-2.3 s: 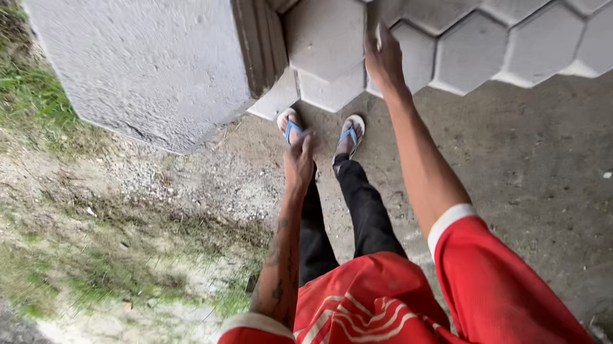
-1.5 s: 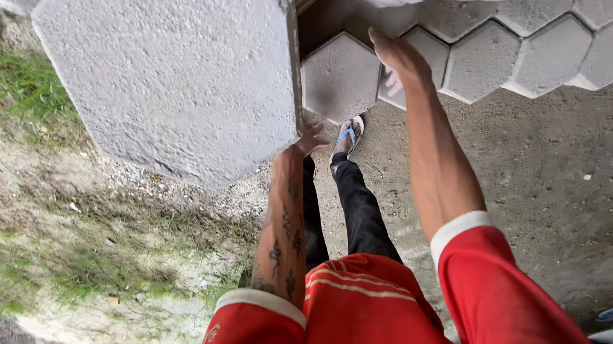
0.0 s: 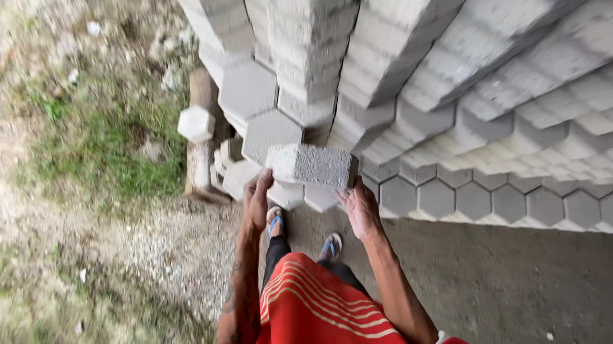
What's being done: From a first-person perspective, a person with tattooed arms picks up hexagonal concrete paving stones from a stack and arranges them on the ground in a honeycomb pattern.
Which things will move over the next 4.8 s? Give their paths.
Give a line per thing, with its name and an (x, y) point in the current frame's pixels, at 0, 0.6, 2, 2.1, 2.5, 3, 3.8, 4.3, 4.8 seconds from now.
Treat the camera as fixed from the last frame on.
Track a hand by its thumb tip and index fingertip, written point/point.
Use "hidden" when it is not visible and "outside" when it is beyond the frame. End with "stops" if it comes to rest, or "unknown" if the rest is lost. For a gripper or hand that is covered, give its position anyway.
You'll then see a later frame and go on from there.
gray hexagonal paving stone: (311, 165) outside outside hidden hidden hidden hidden hidden hidden
left hand: (271, 171)/(280, 174) outside unknown
right hand: (358, 175)/(343, 173) outside/(315, 24) outside outside (284, 187)/(294, 188) (293, 152)/(314, 143) (287, 136)/(301, 142) (265, 128)/(283, 132) (240, 63)/(251, 51)

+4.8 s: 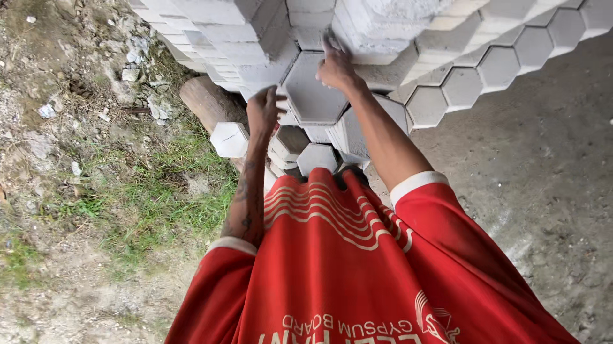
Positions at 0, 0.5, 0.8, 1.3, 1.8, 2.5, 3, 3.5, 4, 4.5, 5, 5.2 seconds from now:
gray hexagonal paving stone: (376, 126) (376, 126) (376, 126) (376, 126) (376, 126) (376, 126) (367, 122) (368, 131) (367, 134) (345, 122) (311, 88) (314, 91)
left hand: (273, 88)/(278, 86) (262, 106)/(268, 103) (255, 107)/(264, 105) (249, 111)/(257, 109) (251, 104)/(259, 102) (270, 99)/(279, 98) (318, 126)/(312, 137) (346, 130)/(340, 126) (353, 122)/(348, 131) (324, 128)/(323, 142) (286, 102)/(287, 120) (284, 104)/(285, 113)
right hand: (323, 63)/(321, 40) (306, 61)/(299, 43) (292, 57)/(285, 55) (295, 45)/(291, 24) (297, 53)/(290, 42) (329, 54)/(323, 42) (390, 98)/(388, 85) (397, 136)/(389, 149) (391, 126)/(399, 135) (361, 100)/(385, 101) (325, 63)/(339, 60) (339, 91)/(350, 88)

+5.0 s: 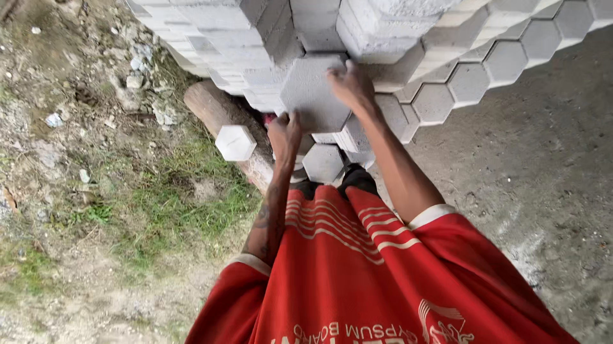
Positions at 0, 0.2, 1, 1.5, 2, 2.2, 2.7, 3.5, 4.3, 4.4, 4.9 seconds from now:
gray hexagonal paving stone: (317, 93) (320, 94) (314, 43) (321, 55) (321, 55) (321, 55) (321, 55) (321, 55) (321, 55) (321, 55) hidden
gray hexagonal paving stone: (385, 118) (385, 118) (385, 118) (385, 118) (381, 120) (382, 130) (389, 130) (386, 134) (322, 94) (319, 90) (317, 63)
left hand: (293, 108)/(295, 126) (291, 110)/(292, 119) (290, 59)/(289, 78) (293, 95)/(286, 85) (348, 140)/(347, 138) (352, 134)/(349, 133) (359, 147)/(355, 152) (354, 132)/(356, 153) (277, 113)/(293, 124) (276, 105)/(291, 119) (293, 83)/(291, 94)
right hand: (332, 68)/(345, 64) (347, 96)/(357, 92) (347, 54)/(342, 67) (378, 83)/(374, 77) (404, 115)/(400, 119) (403, 141)/(401, 142) (411, 123)/(409, 132) (412, 134)/(402, 147) (373, 93)/(363, 97) (369, 81)/(363, 92) (358, 72)/(357, 88)

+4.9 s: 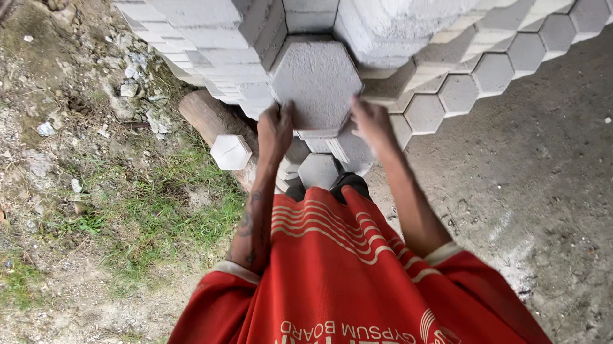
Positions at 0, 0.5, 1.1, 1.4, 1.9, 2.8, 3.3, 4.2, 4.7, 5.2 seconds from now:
gray hexagonal paving stone: (314, 85) (310, 54) (324, 78) (324, 78) (324, 78) (324, 78) (324, 78) (324, 78) hidden hidden
gray hexagonal paving stone: (355, 150) (355, 150) (355, 150) (355, 150) (359, 145) (366, 154) (354, 169) (319, 97) (315, 64) (313, 35)
left hand: (291, 104)/(289, 113) (277, 77)/(280, 84) (308, 124)/(283, 125) (342, 155)/(335, 157) (354, 154)/(352, 154) (348, 147)/(343, 162) (323, 177)/(326, 178) (297, 137)/(284, 124) (307, 123)/(271, 90) (306, 93)/(267, 62)
right hand: (354, 93)/(352, 107) (342, 69)/(344, 91) (373, 109)/(369, 106) (397, 139)/(401, 140) (385, 135)/(388, 141) (396, 143)/(386, 158) (395, 164)/(383, 166) (351, 127)/(355, 130) (328, 112)/(364, 76) (325, 88)/(351, 52)

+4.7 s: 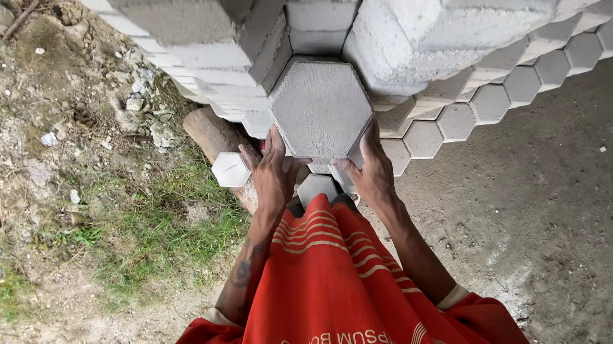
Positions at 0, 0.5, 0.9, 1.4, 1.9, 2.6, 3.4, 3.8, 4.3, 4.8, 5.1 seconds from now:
gray hexagonal paving stone: (321, 108) (321, 82) (327, 82) (327, 82) (327, 82) (327, 82) (327, 82) (327, 82) hidden hidden hidden
gray hexagonal paving stone: (360, 166) (360, 166) (360, 166) (360, 166) (369, 158) (366, 176) (342, 174) (323, 134) (323, 101) (320, 72) (317, 76)
left hand: (311, 163)/(277, 130) (311, 136)/(274, 104) (316, 166)/(293, 146) (349, 190)/(340, 188) (354, 174)/(356, 176) (340, 176)/(341, 188) (296, 198)/(308, 196) (284, 141)/(289, 163) (315, 157)/(271, 118) (323, 131)/(282, 103) (318, 151)/(276, 125)
right hand: (332, 157)/(368, 122) (330, 133)/(357, 98) (362, 159)/(375, 129) (398, 175)/(401, 171) (379, 160)/(386, 156) (388, 169)/(384, 180) (398, 177)/(383, 173) (379, 139)/(372, 144) (338, 157)/(367, 120) (339, 123)/(354, 99) (359, 139)/(376, 104)

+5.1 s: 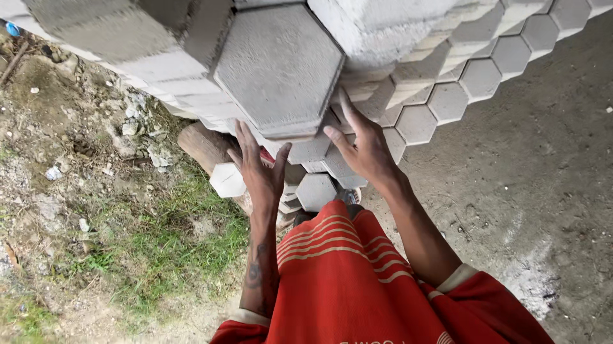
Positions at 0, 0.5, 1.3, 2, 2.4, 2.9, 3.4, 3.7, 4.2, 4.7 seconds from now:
gray hexagonal paving stone: (342, 164) (342, 164) (351, 163) (355, 186) (331, 184) (286, 112) (284, 68) (283, 54) (274, 51) (279, 47)
left hand: (292, 146)/(244, 124) (338, 190)/(331, 190) (334, 158)/(335, 170) (334, 182)/(336, 188) (293, 206)/(306, 200) (229, 155)/(248, 167) (282, 139)/(218, 104) (276, 120)/(212, 85) (263, 133)/(213, 102) (263, 120)/(217, 91)
right hand: (326, 127)/(339, 87) (389, 164)/(390, 165) (378, 148)/(379, 154) (386, 177)/(383, 184) (386, 182)/(370, 178) (344, 137)/(341, 145) (301, 135)/(333, 90) (304, 117)/(317, 92) (302, 124)/(328, 78) (302, 113)/(331, 68)

